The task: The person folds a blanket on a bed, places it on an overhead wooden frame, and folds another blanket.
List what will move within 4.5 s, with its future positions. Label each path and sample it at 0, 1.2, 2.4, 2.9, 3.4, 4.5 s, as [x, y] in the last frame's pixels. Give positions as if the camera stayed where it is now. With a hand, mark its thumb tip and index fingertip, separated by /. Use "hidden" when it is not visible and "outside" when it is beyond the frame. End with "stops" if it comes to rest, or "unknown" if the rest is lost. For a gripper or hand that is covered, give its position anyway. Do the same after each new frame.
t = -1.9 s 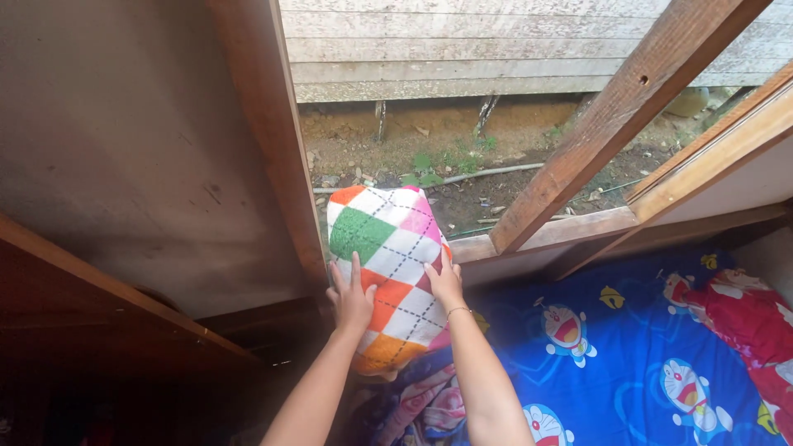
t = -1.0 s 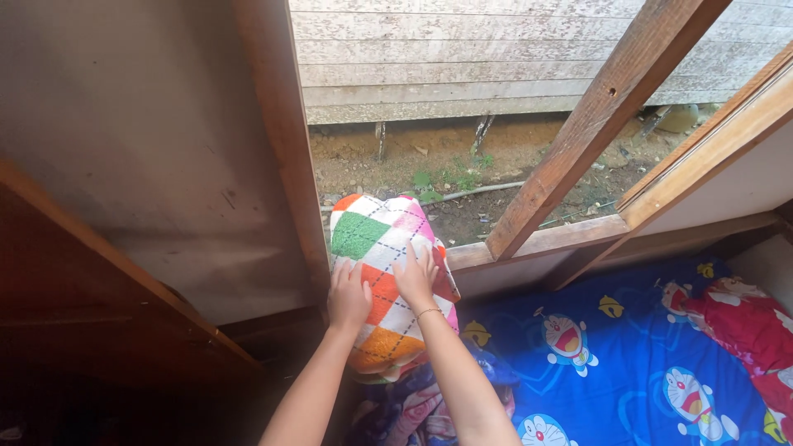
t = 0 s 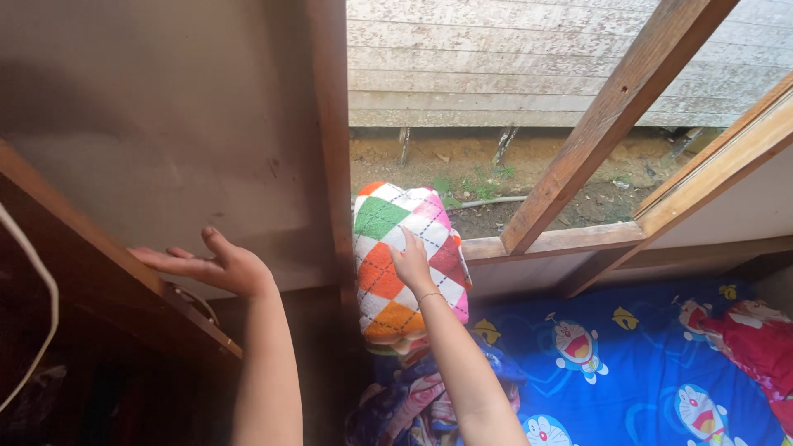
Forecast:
wooden wardrobe door with floral panels: [87, 273] outside outside [128, 340] stops
left hand: [207, 227]/[141, 257] outside outside [156, 334]/[143, 313] [306, 320]/[308, 299] [439, 404]/[444, 388]
right hand: [391, 249]/[404, 227] [262, 273]/[273, 238] [150, 327]/[151, 281] [223, 312]/[229, 269] [364, 319]/[379, 286] [526, 438]/[540, 419]

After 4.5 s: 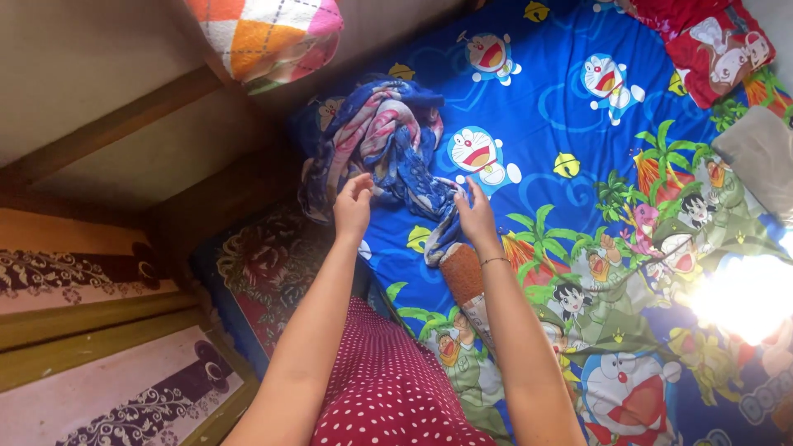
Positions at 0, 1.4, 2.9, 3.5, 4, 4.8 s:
blue and pink floral blanket: [378, 155] [397, 132] [441, 117] [546, 134] [454, 160] [452, 155]
left hand: [366, 190]/[369, 176] [394, 171]/[396, 163] [435, 110]/[435, 118] [537, 84]/[549, 77] [516, 143]/[517, 151] [462, 209]/[459, 169]
right hand: [457, 194]/[469, 176] [413, 202]/[423, 198] [537, 129]/[542, 130] [688, 157]/[706, 133] [501, 189]/[521, 171] [576, 164]/[543, 144]

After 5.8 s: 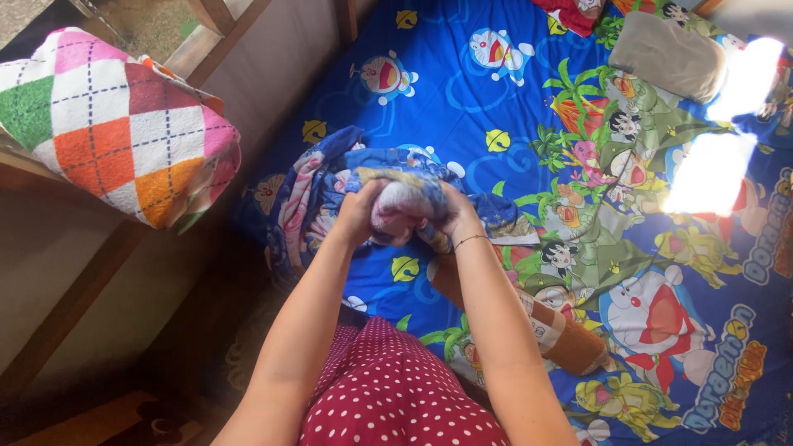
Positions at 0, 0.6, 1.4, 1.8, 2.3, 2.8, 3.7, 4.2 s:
blue and pink floral blanket: [378, 198] [375, 191] [382, 190] [375, 175] [363, 186] [388, 201] [366, 200] [379, 198]
left hand: [377, 181]/[391, 182] [387, 205]/[357, 163] [400, 169]/[414, 140] [334, 127]/[313, 88] [411, 196]/[416, 179] [398, 147]/[406, 134] [415, 196]/[415, 172] [387, 188]/[382, 165]
right hand: [433, 177]/[419, 179] [430, 180]/[444, 167] [416, 207]/[425, 196] [456, 198]/[463, 190] [415, 195]/[420, 181] [466, 186]/[475, 181] [411, 188]/[420, 182] [442, 164]/[441, 153]

